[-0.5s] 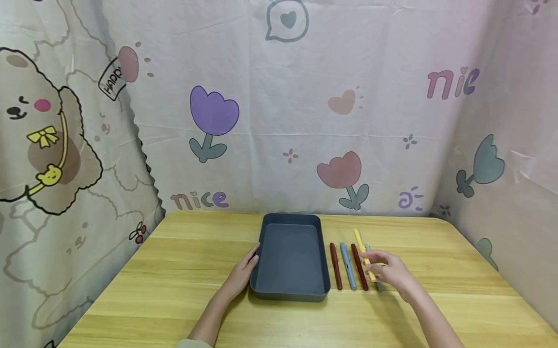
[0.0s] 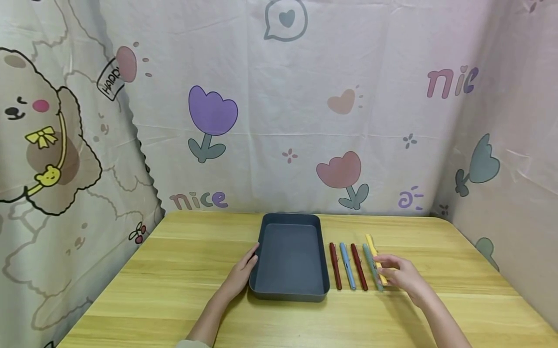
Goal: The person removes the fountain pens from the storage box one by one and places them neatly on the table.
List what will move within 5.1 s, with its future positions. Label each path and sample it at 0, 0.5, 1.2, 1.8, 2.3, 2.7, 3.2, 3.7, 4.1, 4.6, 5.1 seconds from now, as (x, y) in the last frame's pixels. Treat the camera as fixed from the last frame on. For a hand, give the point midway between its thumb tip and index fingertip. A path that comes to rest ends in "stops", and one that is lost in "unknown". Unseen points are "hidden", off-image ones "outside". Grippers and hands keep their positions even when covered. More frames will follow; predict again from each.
yellow fountain pen: (377, 259) (384, 262) (386, 265) stops
right hand: (374, 268) (381, 271) (385, 273) stops

